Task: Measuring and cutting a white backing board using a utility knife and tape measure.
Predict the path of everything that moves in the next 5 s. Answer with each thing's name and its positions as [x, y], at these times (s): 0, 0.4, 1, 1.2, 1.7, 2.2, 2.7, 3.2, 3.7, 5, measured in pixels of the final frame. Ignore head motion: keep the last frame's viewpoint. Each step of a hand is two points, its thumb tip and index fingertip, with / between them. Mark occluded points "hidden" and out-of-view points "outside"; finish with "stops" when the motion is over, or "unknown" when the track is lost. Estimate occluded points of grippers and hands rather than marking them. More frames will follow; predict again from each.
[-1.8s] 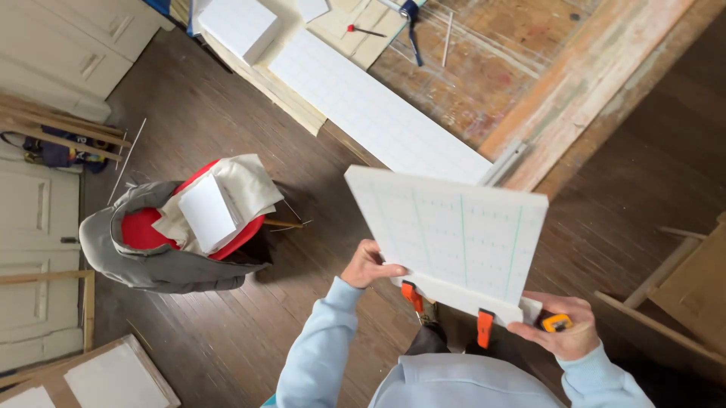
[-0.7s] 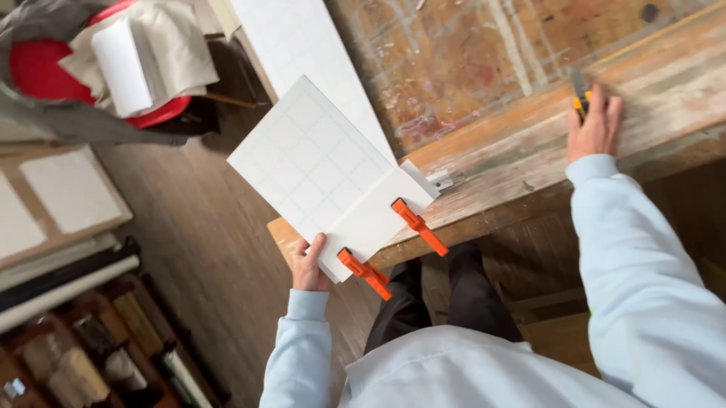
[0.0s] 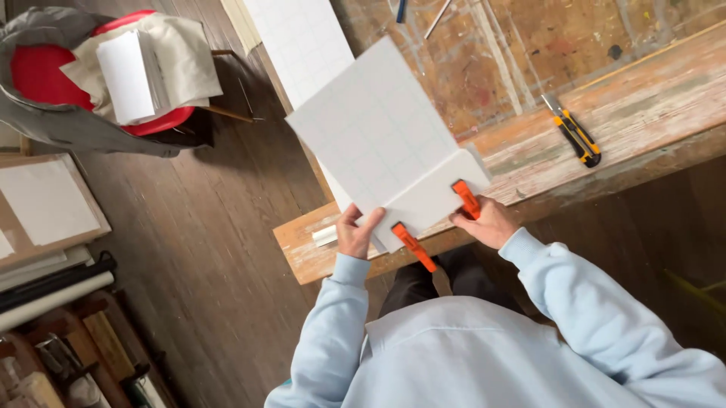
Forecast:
white gridded rectangular board: [380, 136] [409, 151] [375, 134] [380, 122] [385, 124] [383, 128] [374, 125] [370, 140] [368, 137] [310, 144]
narrow white board strips: [429, 199] [467, 203] [445, 145] [450, 142] [458, 148] [459, 144] [457, 129] [461, 136] [628, 118] hidden
orange spring clamp: [466, 199] [502, 195] [511, 145] [509, 140] [509, 140] [509, 140] [509, 140] [509, 140] [509, 140] hidden
orange spring clamp: [413, 246] [466, 259] [475, 174] [470, 166] [467, 179] [531, 104] [521, 75] [521, 75] [521, 75] hidden
left hand: [380, 209]/[374, 197] [425, 220]/[422, 216] [411, 186]/[410, 184] [418, 182]/[414, 180] [425, 186]/[421, 187] [423, 182]/[421, 182] [432, 180]/[426, 182] [398, 185]/[395, 181] [366, 174]/[370, 164] [320, 188]/[332, 171]
right hand: [452, 216]/[460, 211] [491, 205]/[506, 205] [507, 165]/[522, 133] [482, 194]/[480, 170] [460, 203]/[468, 202] [525, 137]/[541, 111] [462, 120]/[458, 115] [473, 123]/[462, 117] [650, 105]/[666, 94] [338, 169]/[340, 149]

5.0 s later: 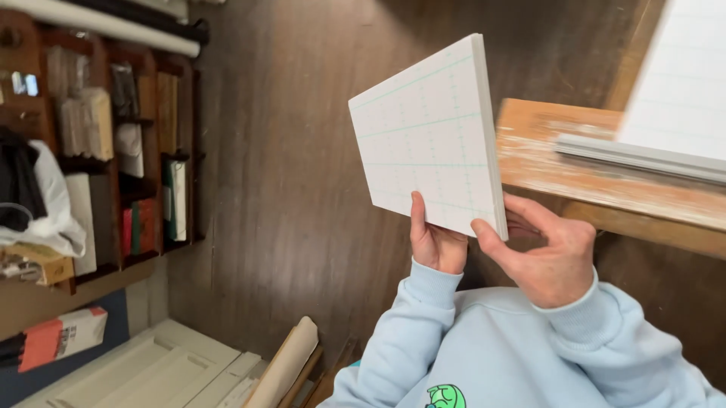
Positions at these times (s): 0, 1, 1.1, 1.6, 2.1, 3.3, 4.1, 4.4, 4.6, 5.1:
white gridded rectangular board: [429, 138] [396, 132] [386, 119] [400, 107] [402, 99] [395, 91] [423, 13] [636, 75] outside outside
left hand: [410, 198]/[432, 174] [379, 186]/[397, 160] [375, 187]/[390, 161] [372, 163]/[395, 141] [374, 155]/[397, 134] [373, 141]/[381, 123] [399, 105]/[403, 85] [555, 183]/[550, 148] [581, 211]/[654, 188] [709, 212]/outside
right hand: [481, 223]/[496, 190] [449, 211]/[475, 177] [456, 204]/[477, 172] [442, 218]/[472, 155] [451, 214]/[459, 186] [461, 184]/[489, 147] [550, 201]/[548, 197] outside outside outside

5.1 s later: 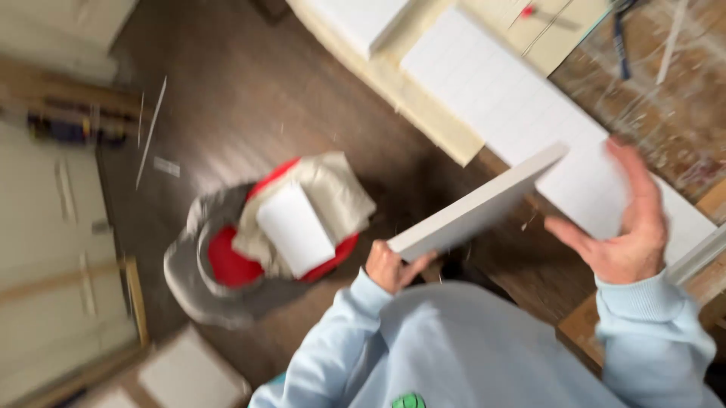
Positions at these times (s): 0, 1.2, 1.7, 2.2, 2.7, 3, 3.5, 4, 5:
white gridded rectangular board: [476, 206] outside outside [663, 81] [396, 125] [371, 100] [354, 105] [348, 92] outside
metal straightedge ruler: [471, 263] [471, 263] [471, 263] hidden hidden hidden hidden hidden outside
left hand: [431, 255]/[434, 226] [725, 73]/[671, 38] [723, 72]/[664, 40] [561, 139]/[529, 114] [386, 158]/[375, 154] [375, 130]/[343, 129] [361, 143]/[327, 137] [364, 140]/[332, 141] [574, 246]/[601, 201]
right hand: [547, 221]/[617, 150] outside [725, 131]/outside [682, 124]/[694, 112] [428, 129]/[437, 114] [398, 101]/[404, 89] [389, 109]/[394, 88] [385, 92]/[392, 66] [673, 351]/outside

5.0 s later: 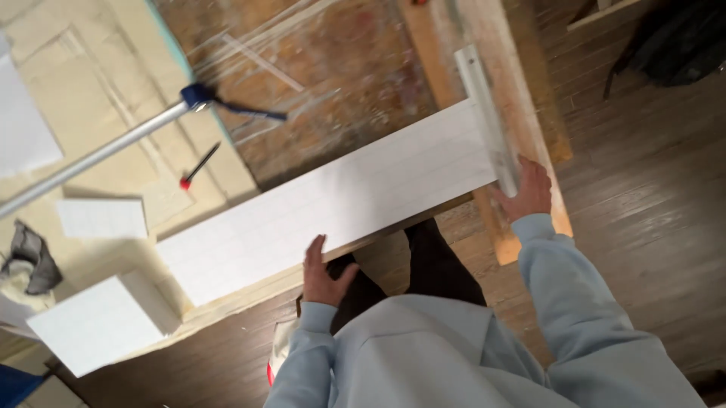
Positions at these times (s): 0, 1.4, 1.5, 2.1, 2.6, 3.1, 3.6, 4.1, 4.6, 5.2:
metal straightedge ruler: [488, 120] [508, 96] stops
left hand: [353, 263]/[321, 234] [404, 167]/[389, 135] [404, 167]/[389, 136] [396, 172]/[382, 138] [340, 188]/[332, 193] [216, 226]/[214, 226] [205, 273]/[192, 270] [214, 296]/[188, 301] [213, 291]/[186, 295] [208, 289]/[183, 293]
right hand: [492, 191]/[521, 155] [532, 141]/[551, 113] [530, 136]/[548, 108] [498, 146]/[511, 119] [495, 147]/[499, 140] [405, 171]/[407, 173] [205, 124]/[172, 87] [304, 135]/[316, 130] [281, 145]/[266, 109] [225, 104]/[209, 86]

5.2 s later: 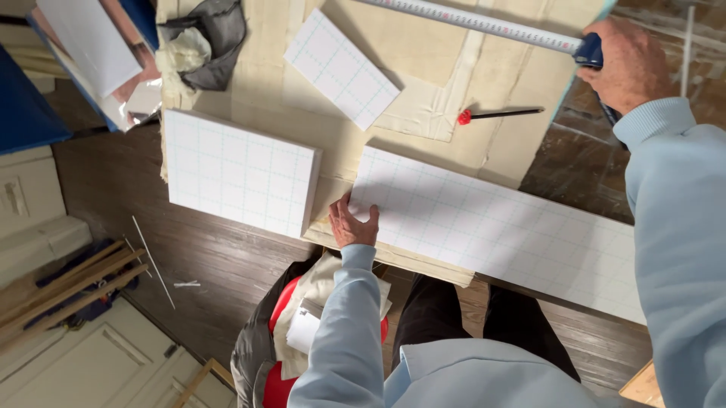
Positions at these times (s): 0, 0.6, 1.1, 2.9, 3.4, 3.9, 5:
blue tape measure: [591, 51] outside outside outside outside outside outside
left hand: [375, 208]/[349, 192] [463, 232]/[469, 162] [654, 278]/[660, 261] [688, 383]/[690, 379] [686, 323]/[681, 316] [694, 318]/[692, 313] outside
right hand: [583, 71]/[597, 43] [698, 335]/[719, 298] outside outside unknown

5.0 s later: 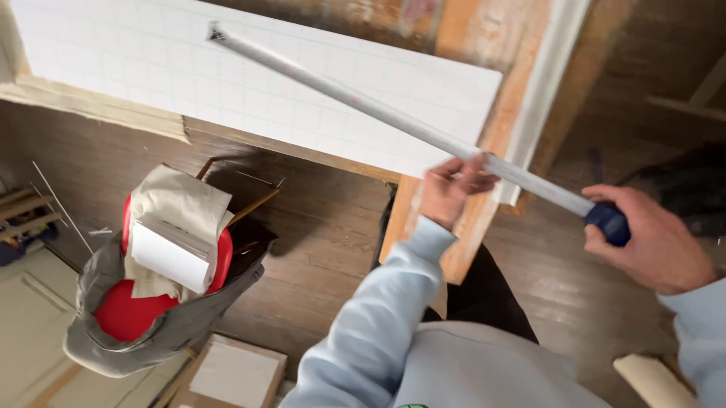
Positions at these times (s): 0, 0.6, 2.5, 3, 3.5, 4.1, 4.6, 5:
blue tape measure: [608, 223] [541, 167] [442, 39] [415, 66] [420, 67] [411, 86] [335, 92] [335, 95]
black pencil with red topper: hidden hidden hidden hidden hidden [226, 16] [212, 26] [212, 36]
left hand: [480, 162]/[489, 161] [503, 152]/[507, 146] [417, 46]/[426, 42] [404, 64]/[414, 61] [407, 60]/[418, 56] [395, 81]/[408, 77] stops
right hand: [587, 237]/[591, 195] [512, 180]/[513, 133] outside unknown

